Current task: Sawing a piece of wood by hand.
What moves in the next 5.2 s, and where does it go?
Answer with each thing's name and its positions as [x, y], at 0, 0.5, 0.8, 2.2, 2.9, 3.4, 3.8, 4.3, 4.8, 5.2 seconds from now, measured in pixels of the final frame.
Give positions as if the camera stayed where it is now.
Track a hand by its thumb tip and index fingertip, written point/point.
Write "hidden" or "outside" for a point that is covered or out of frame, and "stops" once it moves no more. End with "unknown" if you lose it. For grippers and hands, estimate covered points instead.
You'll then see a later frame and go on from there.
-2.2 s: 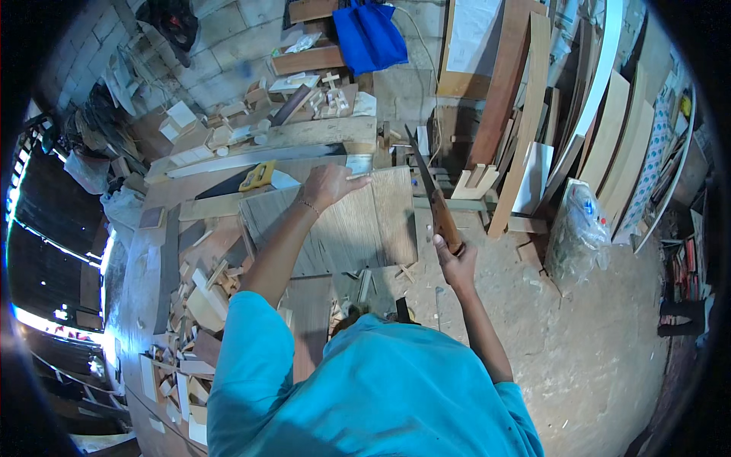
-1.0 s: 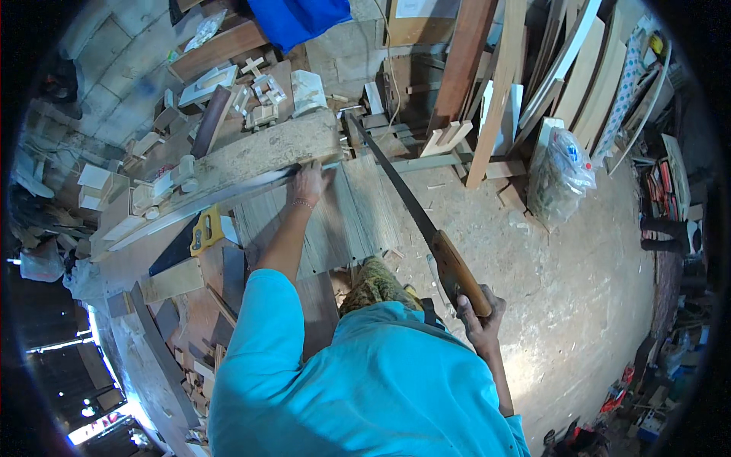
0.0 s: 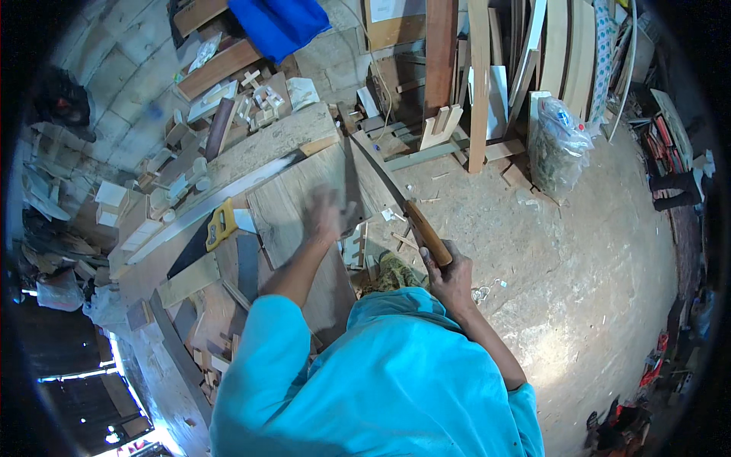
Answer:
hand saw with long wooden handle: [407, 206] [400, 206] [400, 205] [393, 203] [396, 210] [395, 212] [393, 207] [383, 189] [381, 190] [385, 186]
wide wood-grain board: [316, 197] [327, 184] stops
left hand: [353, 209]/[331, 191] [300, 204]/[267, 208] [321, 201]/[291, 190] [342, 211]/[340, 186] [358, 215]/[336, 184] [353, 209]/[330, 187] [343, 165]/[331, 151] [339, 165]/[329, 150] [344, 181]/[337, 166] [337, 156]/[324, 145]
right hand: [422, 252]/[433, 245] [418, 252]/[427, 251] [421, 254]/[427, 252] [409, 258]/[416, 254] [413, 259]/[424, 260] [409, 256]/[417, 256] [409, 255]/[417, 255] [392, 225]/[402, 226] [385, 229]/[395, 228] [392, 223]/[404, 225]

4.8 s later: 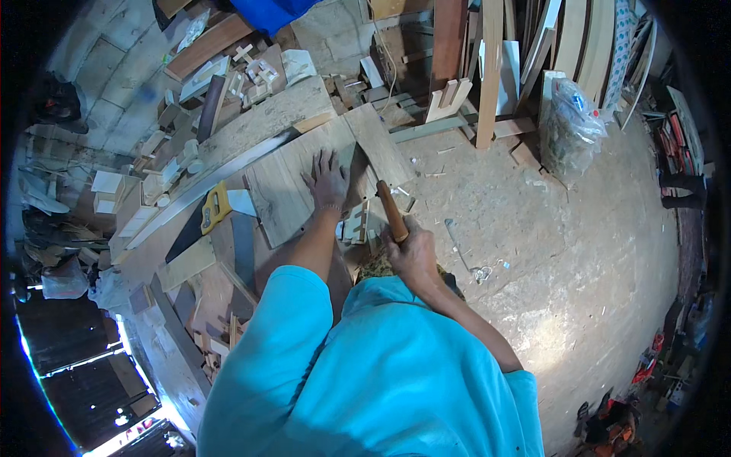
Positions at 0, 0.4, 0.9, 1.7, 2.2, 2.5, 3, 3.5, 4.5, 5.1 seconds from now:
hand saw with long wooden handle: [382, 186] [387, 183] [386, 187] [392, 193] [390, 188] [386, 192] [389, 189] [386, 197] [381, 211] [373, 184]
left hand: [344, 166]/[336, 149] [337, 139]/[322, 126] [342, 140]/[331, 126] [330, 137]/[316, 128] [330, 139]/[316, 129] [352, 179]/[344, 163] [361, 186]/[348, 167] [357, 184]/[342, 166] [349, 177]/[341, 158] [351, 180]/[340, 159]
right hand: [385, 230]/[396, 228] [393, 224]/[406, 225] [396, 235]/[408, 236] [407, 251]/[417, 253] [396, 235]/[410, 235] [390, 234]/[403, 231] [397, 237]/[410, 242] [395, 238]/[405, 241] [390, 258]/[399, 260] [378, 218]/[390, 218]

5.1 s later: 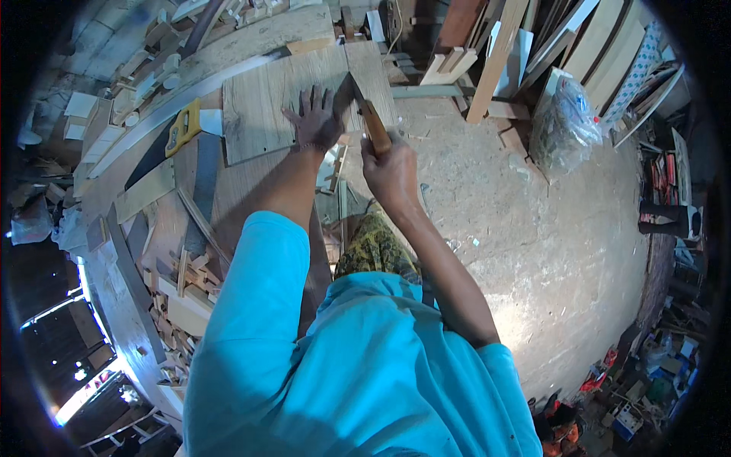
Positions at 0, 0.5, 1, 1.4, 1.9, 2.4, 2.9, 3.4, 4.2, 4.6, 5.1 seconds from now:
hand saw with long wooden handle: [365, 106] [361, 102] [361, 113] [373, 123] [363, 139] [378, 134] [380, 154] [376, 148] [370, 130] [365, 111] [369, 118]
right hand: [365, 144]/[377, 148] [364, 144]/[375, 144] [367, 155]/[377, 159] [379, 172]/[388, 170] [369, 206]/[376, 199] [384, 184]/[393, 183] [388, 206]/[396, 204] [380, 204]/[387, 200] [375, 183]/[387, 177] [368, 151]/[378, 150] [374, 167]/[383, 162]

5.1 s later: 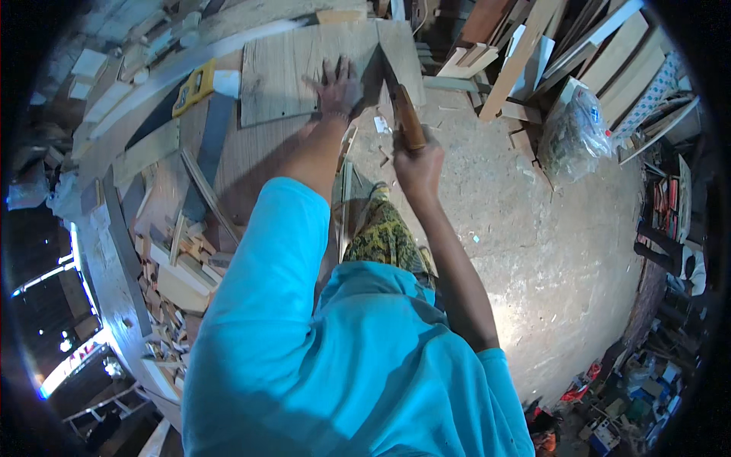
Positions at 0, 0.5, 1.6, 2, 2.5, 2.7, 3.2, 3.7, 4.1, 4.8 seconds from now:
hand saw with long wooden handle: [400, 91] [401, 90] [399, 93] [399, 89] [395, 104] [405, 139] [401, 102] [401, 94] [397, 85] [400, 107]
right hand: [399, 142]/[409, 139] [403, 137]/[411, 136] [399, 144]/[408, 142] [400, 139]/[408, 138] [392, 157]/[400, 159] [400, 203]/[410, 195] [401, 158]/[410, 153] [399, 146]/[408, 146] [397, 132]/[405, 131] [399, 165]/[407, 160]

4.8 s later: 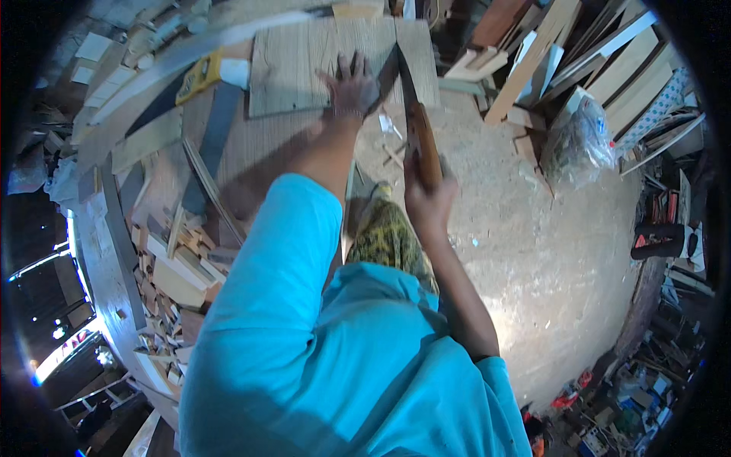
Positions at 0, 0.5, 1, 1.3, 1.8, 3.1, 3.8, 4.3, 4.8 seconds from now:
hand saw with long wooden handle: [416, 107] [420, 117] [414, 88] [416, 105] [420, 121] [414, 95] [434, 132] [428, 104] [417, 81]
left hand: [374, 83]/[365, 60] [372, 81]/[364, 57] [373, 79]/[364, 55] [372, 83]/[365, 56] [370, 81]/[363, 58] [357, 78]/[360, 59] [365, 74]/[359, 52] stops
right hand: [412, 167]/[419, 163] [414, 178]/[422, 176] [410, 142]/[418, 140] [416, 157]/[423, 151] [421, 171]/[426, 166] [397, 137]/[407, 142] [422, 188]/[429, 192] [413, 159]/[422, 163] [402, 128]/[410, 134]

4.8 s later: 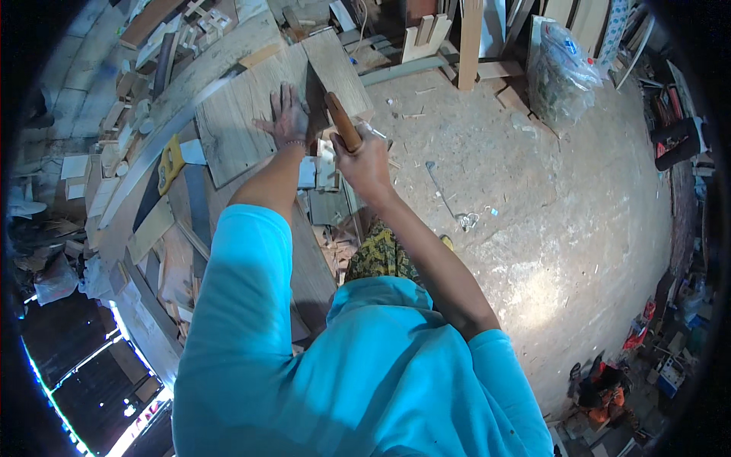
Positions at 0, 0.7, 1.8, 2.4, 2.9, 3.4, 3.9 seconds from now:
hand saw with long wooden handle: [330, 98] [350, 146] [355, 150] [366, 158] [361, 161] [344, 130] [340, 120]
right hand: [335, 149]/[348, 150] [357, 196]/[369, 194] [370, 203]/[379, 201] [373, 213]/[380, 208] [369, 217]/[373, 209] [347, 187]/[356, 180] [352, 183]/[358, 175]

